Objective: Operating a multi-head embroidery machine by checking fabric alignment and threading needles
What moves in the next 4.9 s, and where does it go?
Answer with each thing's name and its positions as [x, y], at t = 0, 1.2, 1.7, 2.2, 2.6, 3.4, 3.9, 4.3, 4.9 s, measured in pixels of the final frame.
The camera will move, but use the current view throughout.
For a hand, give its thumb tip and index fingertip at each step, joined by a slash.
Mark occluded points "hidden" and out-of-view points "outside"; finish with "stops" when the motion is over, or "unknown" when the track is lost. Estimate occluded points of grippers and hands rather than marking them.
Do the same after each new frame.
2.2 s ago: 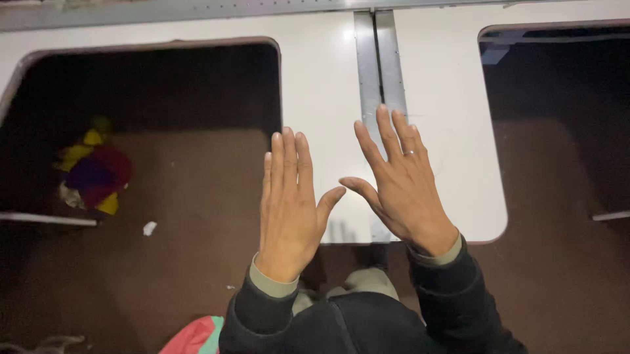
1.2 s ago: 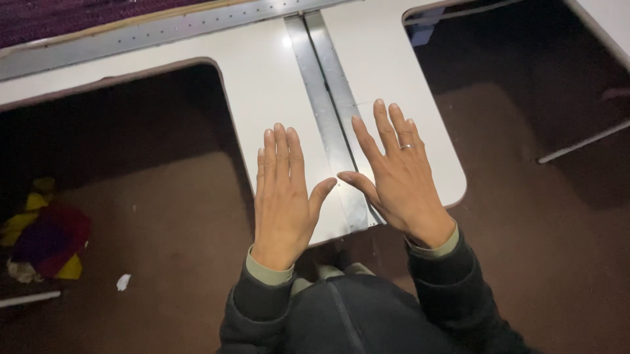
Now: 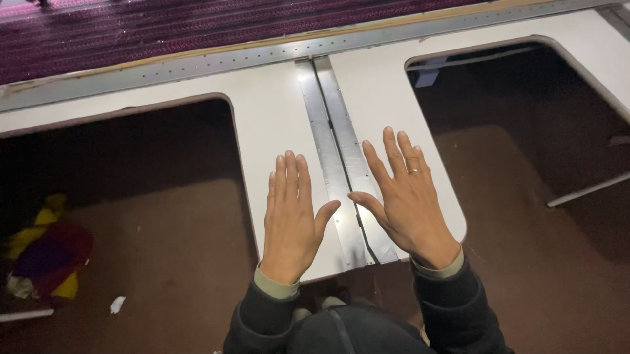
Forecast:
left hand: [338, 202]/[301, 157] [197, 160]/[155, 118] [173, 93]/[136, 55] [180, 32]/outside [183, 7]/outside outside outside outside outside
right hand: [351, 197]/[364, 144] [194, 157]/[199, 107] [172, 89]/[171, 44] [178, 31]/outside [179, 4]/outside outside outside outside outside

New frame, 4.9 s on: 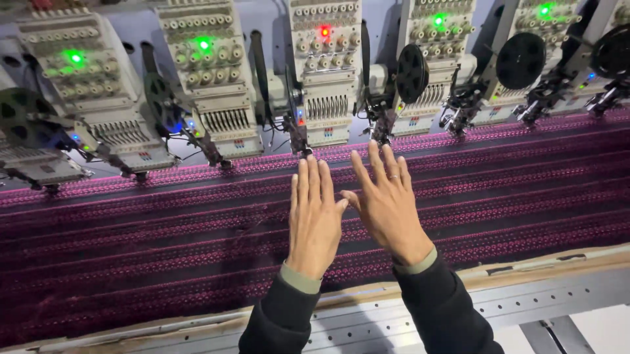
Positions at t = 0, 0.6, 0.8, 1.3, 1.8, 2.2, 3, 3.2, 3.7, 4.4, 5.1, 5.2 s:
left hand: [347, 203]/[323, 165] [349, 210]/[335, 178] [343, 207]/[330, 181] [334, 181]/[326, 164] [324, 162]/[323, 157] [320, 156]/[321, 157] [322, 143]/[321, 143] [322, 150]/[323, 150] [316, 138]/[316, 138] [314, 152]/[312, 156] [310, 144]/[315, 148] [310, 146]/[314, 149]
right hand: [341, 195]/[352, 154] [348, 205]/[354, 167] [343, 205]/[350, 170] [332, 175]/[338, 154] [336, 165]/[337, 152] [335, 166]/[338, 154] [335, 158]/[336, 149] [331, 149]/[330, 145] [321, 144]/[318, 142] [318, 154]/[314, 147] [317, 141]/[317, 141] [318, 139]/[318, 139]

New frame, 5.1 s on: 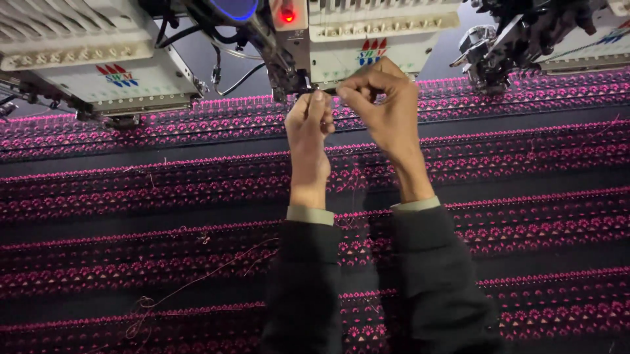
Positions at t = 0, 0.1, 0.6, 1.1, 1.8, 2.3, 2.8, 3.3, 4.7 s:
thin pink embroidery thread: [330, 91] [332, 90] [328, 89] [324, 87] [334, 94] [349, 98] [332, 110] [335, 119] [329, 121]
left hand: [319, 93]/[332, 104] [317, 94]/[327, 106] [319, 97]/[321, 99] [319, 93]/[324, 99] [335, 113]/[331, 115] [322, 116]/[326, 105] [327, 123]/[330, 109] [326, 131]/[333, 115] [316, 120]/[326, 122]
right hand: [341, 89]/[342, 91] [346, 81]/[346, 84] [341, 79]/[344, 77] [331, 81]/[336, 80] [337, 83]/[343, 85] [374, 98]/[369, 114] [340, 118]/[336, 103] [343, 126]/[332, 113] [354, 140]/[357, 141]

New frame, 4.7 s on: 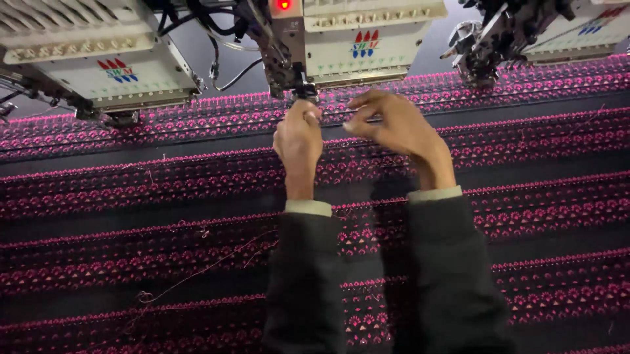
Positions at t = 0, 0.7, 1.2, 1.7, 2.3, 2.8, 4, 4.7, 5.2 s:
thin pink embroidery thread: [323, 114] hidden hidden hidden [326, 81] [321, 80] [317, 83] stops
right hand: [348, 129]/[350, 131] [482, 137]/[451, 168] unknown

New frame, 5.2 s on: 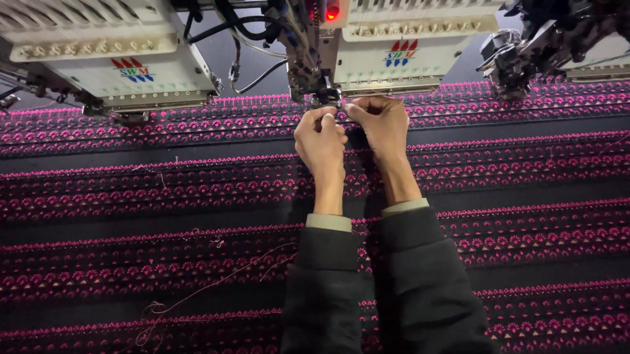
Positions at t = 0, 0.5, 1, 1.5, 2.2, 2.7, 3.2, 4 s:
thin pink embroidery thread: [342, 107] [342, 107] [341, 96] [344, 97] [346, 106] [353, 111] [367, 144] [378, 129]
left hand: [328, 118]/[334, 109] [330, 119]/[335, 109] [338, 103]/[336, 94] [338, 104]/[336, 98] [324, 109]/[325, 119] [295, 111]/[298, 100] [385, 180]/[396, 168] [385, 153]/[388, 149]
right hand: [347, 110]/[349, 107] [349, 108]/[350, 107] [349, 105]/[352, 105] [353, 106]/[355, 106] [359, 113]/[366, 117] [360, 117]/[372, 117] [357, 121]/[358, 125] [400, 89]/[374, 77]

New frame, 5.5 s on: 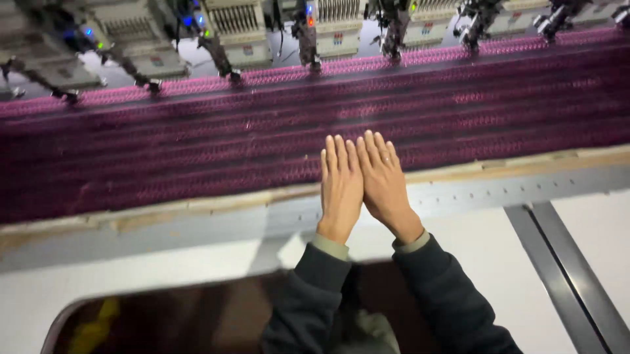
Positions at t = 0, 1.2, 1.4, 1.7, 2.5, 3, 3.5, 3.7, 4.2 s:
left hand: [352, 169]/[350, 143] outside outside outside outside outside outside outside outside
right hand: [360, 168]/[357, 139] outside outside outside outside outside outside outside outside

